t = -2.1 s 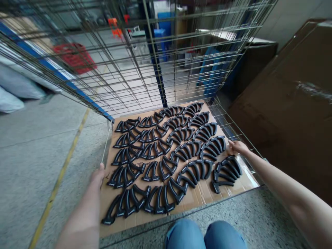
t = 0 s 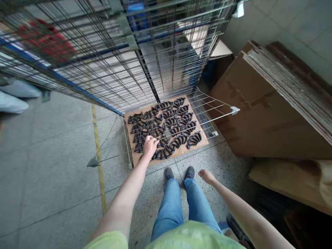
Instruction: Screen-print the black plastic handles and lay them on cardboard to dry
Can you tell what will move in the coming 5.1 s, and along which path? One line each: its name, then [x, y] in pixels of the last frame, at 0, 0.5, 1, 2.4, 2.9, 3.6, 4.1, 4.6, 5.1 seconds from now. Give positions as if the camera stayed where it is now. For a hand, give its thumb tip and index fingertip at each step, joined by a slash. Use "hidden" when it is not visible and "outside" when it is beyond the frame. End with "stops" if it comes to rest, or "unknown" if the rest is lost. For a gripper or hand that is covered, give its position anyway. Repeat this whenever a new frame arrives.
hinged wire rack shelf: [162, 121] [165, 131] [168, 138] [165, 136] [166, 133] [166, 133] [166, 136] stops
left hand: [158, 140]/[157, 141] [161, 145]/[160, 146] [165, 151]/[164, 151] [168, 160]/[170, 158] [168, 151]/[169, 152] [168, 151]/[170, 152] [170, 155]/[171, 154] [168, 151]/[170, 155] [167, 151]/[170, 155]
right hand: [200, 174]/[199, 176] [175, 151]/[175, 151] [170, 149]/[172, 148] unknown

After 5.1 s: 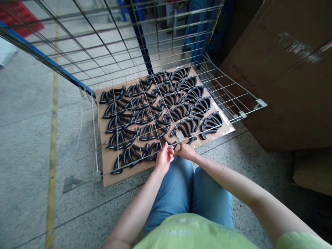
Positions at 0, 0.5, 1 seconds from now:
left hand: [167, 141]/[172, 148] [169, 147]/[174, 149] [173, 145]/[175, 150]
right hand: [180, 151]/[178, 146] [188, 151]/[184, 144] [190, 146]/[188, 146]

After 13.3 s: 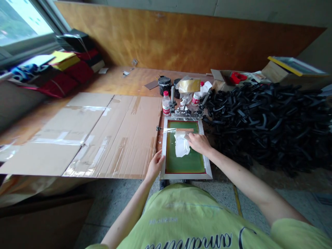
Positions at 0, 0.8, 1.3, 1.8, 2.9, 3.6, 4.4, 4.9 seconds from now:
green mesh printing screen frame: [185, 147] [185, 147] [185, 148] [194, 122] [185, 111] [188, 144] [185, 147] [188, 146]
small squeegee: [185, 133] [185, 149] [186, 147] [190, 108] [190, 108] [190, 108] [186, 145] [188, 123]
black plastic handle: hidden hidden hidden [188, 148] hidden [149, 149] stops
left hand: [165, 156]/[163, 151] [164, 156]/[163, 151] [165, 155]/[162, 151] [151, 113]/[162, 117] unknown
right hand: [189, 141]/[190, 139] [189, 152]/[187, 155] [186, 149]/[183, 149] [204, 131]/[206, 131] [227, 140]/[225, 137] [210, 136]/[207, 137] [190, 149]/[187, 150] [197, 117]/[199, 109]

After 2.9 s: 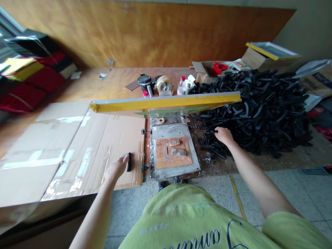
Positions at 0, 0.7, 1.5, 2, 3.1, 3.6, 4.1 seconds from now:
green mesh printing screen frame: [169, 109] [176, 143] [173, 147] [173, 146] [169, 107] [169, 107] [173, 146]
small squeegee: [164, 108] [164, 108] [168, 147] [165, 124] stops
black plastic handle: [214, 132] hidden hidden hidden hidden [107, 172] [107, 172]
black plastic handle: hidden hidden hidden hidden [207, 138] [174, 148] hidden
right hand: [213, 133]/[212, 130] [195, 132]/[193, 133] [176, 149]/[174, 150] [178, 115]/[179, 106] [212, 141]/[208, 138] [176, 149]/[173, 147] [196, 132]/[191, 128]

